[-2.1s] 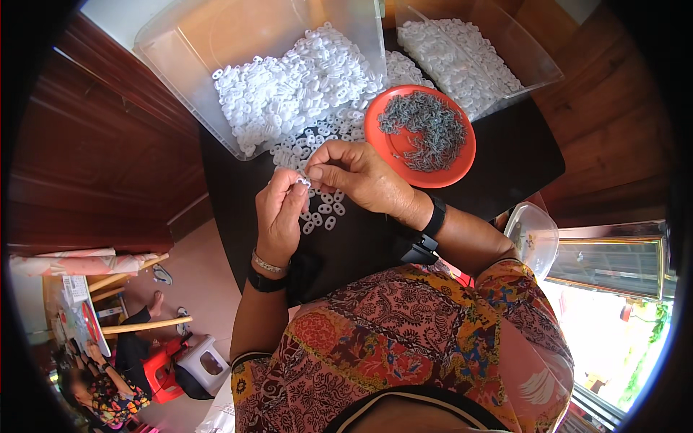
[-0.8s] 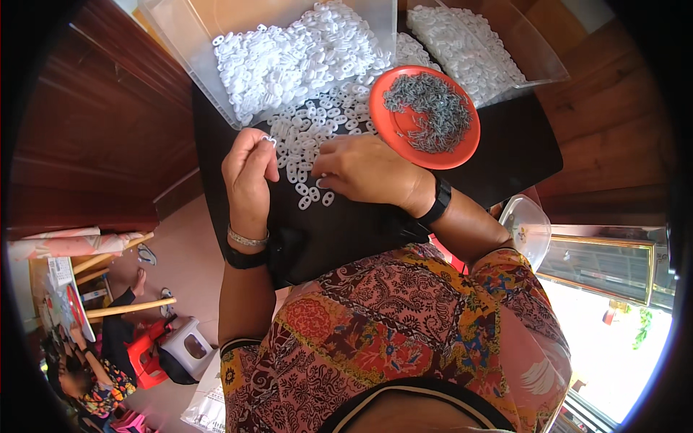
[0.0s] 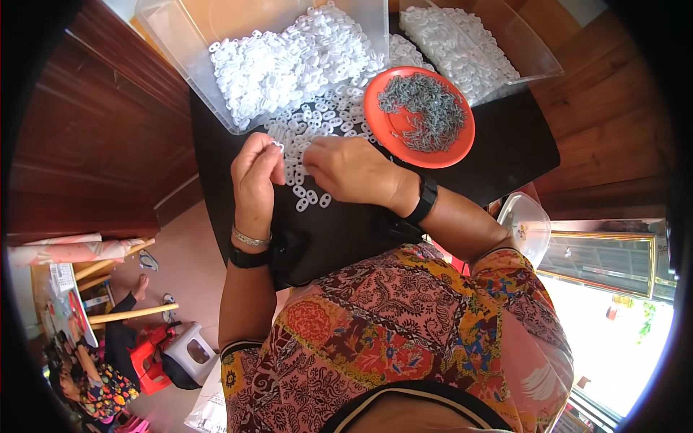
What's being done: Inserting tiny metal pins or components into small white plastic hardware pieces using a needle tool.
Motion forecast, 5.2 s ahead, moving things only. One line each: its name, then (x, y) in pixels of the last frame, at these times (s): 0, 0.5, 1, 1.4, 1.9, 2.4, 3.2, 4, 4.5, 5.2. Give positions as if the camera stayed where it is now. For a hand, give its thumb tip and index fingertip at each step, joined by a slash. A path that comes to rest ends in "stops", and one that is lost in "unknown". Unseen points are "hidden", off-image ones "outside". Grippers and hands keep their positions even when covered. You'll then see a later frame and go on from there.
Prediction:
white oval plastic piece: (278, 146) (302, 156) (294, 149) (297, 153) (289, 156) (301, 162) (303, 162) (302, 158) (299, 150) (301, 149)
white oval plastic piece: hidden (307, 160) (298, 146) (301, 148) (307, 144) (307, 143) (309, 146) (305, 152) (299, 147) (302, 147)
left hand: (275, 145)/(280, 156) (300, 157)/(303, 163) (286, 148)/(298, 149) (292, 155)/(303, 154) (284, 153)/(291, 163) (294, 160)/(297, 172) (298, 161)/(300, 172) (299, 158)/(302, 172) (296, 153)/(300, 167) (298, 155)/(300, 161)
right hand: (317, 170)/(319, 165) (313, 154)/(309, 148) (306, 156)/(300, 147) (308, 153)/(304, 146) (314, 139)/(304, 134) (312, 140)/(306, 137) (315, 139)/(307, 138) (312, 152)/(307, 146) (307, 171)/(298, 142) (309, 164)/(300, 145)

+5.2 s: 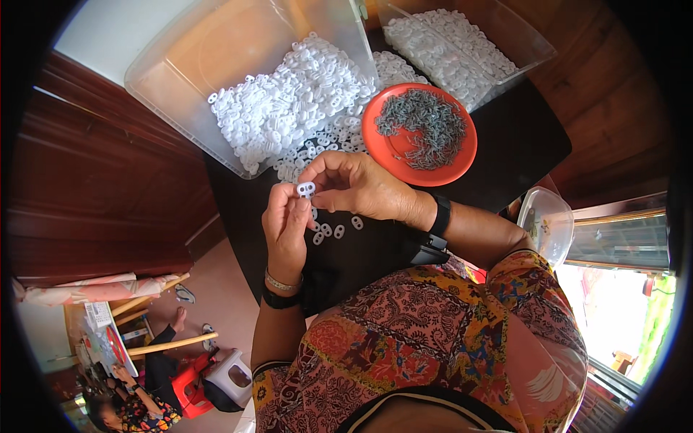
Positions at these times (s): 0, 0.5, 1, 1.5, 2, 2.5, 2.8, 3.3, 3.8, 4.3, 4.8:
white oval plastic piece: (305, 191) (307, 196) (310, 200) (308, 197) (309, 201) (309, 205) (311, 207) hidden hidden hidden hidden
white oval plastic piece: (305, 188) (307, 194) (310, 199) (308, 196) (309, 199) (309, 204) (311, 205) hidden hidden hidden hidden
left hand: (303, 196)/(307, 200) (307, 203)/(306, 200) (305, 200)/(311, 212) (300, 201)/(309, 214) (297, 200)/(307, 214) (296, 205)/(306, 217) (297, 206)/(312, 216) (298, 202)/(315, 216) (293, 191)/(303, 211) (272, 177)/(283, 195) (279, 172)/(290, 190)
right hand: (314, 203)/(303, 187) (315, 208)/(304, 194) (317, 214)/(307, 198) (315, 216)/(304, 196) (317, 221)/(304, 199) (316, 221)/(302, 198) (316, 222)/(306, 202) (315, 217)/(311, 207) (337, 175)/(330, 162) (461, 14)/(458, 4) (332, 176)/(335, 172)

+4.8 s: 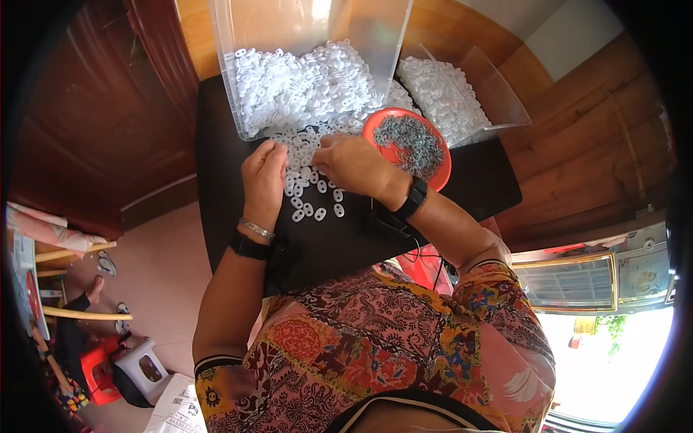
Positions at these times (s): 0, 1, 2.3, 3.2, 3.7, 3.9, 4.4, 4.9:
left hand: (280, 143)/(284, 164) (281, 143)/(284, 163) (303, 163)/(310, 175) (306, 170)/(306, 182) (300, 166)/(301, 177) (301, 165)/(301, 176) (300, 165)/(299, 178) (307, 167)/(306, 178)
right hand: (322, 167)/(324, 165) (321, 179)/(317, 174) (323, 169)/(318, 161) (357, 146)/(355, 142) (400, 153)/(401, 153) (397, 152)/(398, 152) (373, 137)/(370, 136) (323, 153)/(321, 163)

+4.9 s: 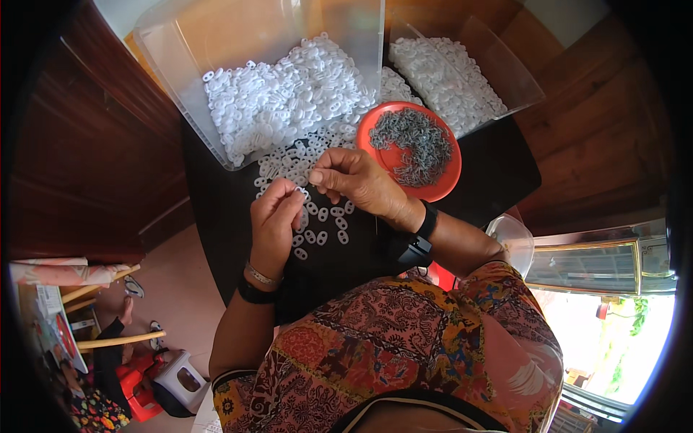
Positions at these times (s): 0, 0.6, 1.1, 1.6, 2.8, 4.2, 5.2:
white oval plastic piece: (301, 192) (300, 193) (303, 195) (306, 196) (279, 184) (293, 192) (289, 190)
left hand: (299, 192)/(300, 201) (297, 193)/(301, 202) (300, 195)/(301, 205) (302, 197)/(302, 210) (277, 184)/(281, 194) (285, 191)/(294, 198) (280, 187)/(287, 193)
right hand: (312, 176)/(313, 184) (308, 180)/(305, 189) (308, 184)/(313, 193) (309, 188)/(313, 195) (319, 163)/(321, 168) (310, 172)/(303, 173) (311, 197)/(311, 191)

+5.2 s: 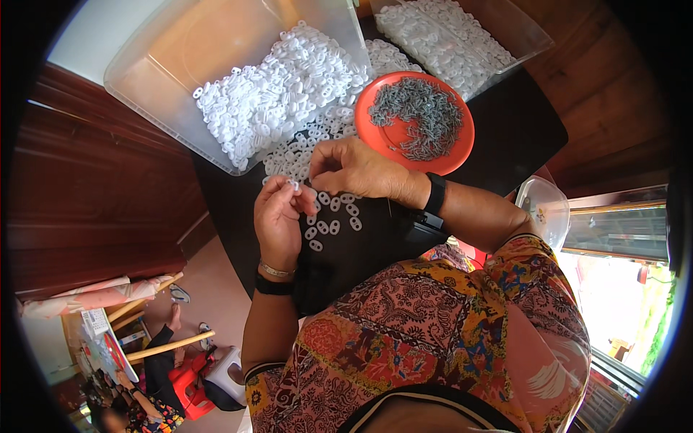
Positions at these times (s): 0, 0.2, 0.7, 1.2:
white oval plastic piece: (293, 185) (267, 183) (275, 182) (278, 182)
left hand: (284, 184)/(292, 188) (260, 185)/(270, 188) (268, 182)/(278, 187) (272, 182)/(282, 186)
right hand: (315, 188)/(316, 182) (318, 167)/(318, 163) (333, 181)/(324, 175) (334, 185)/(330, 179)

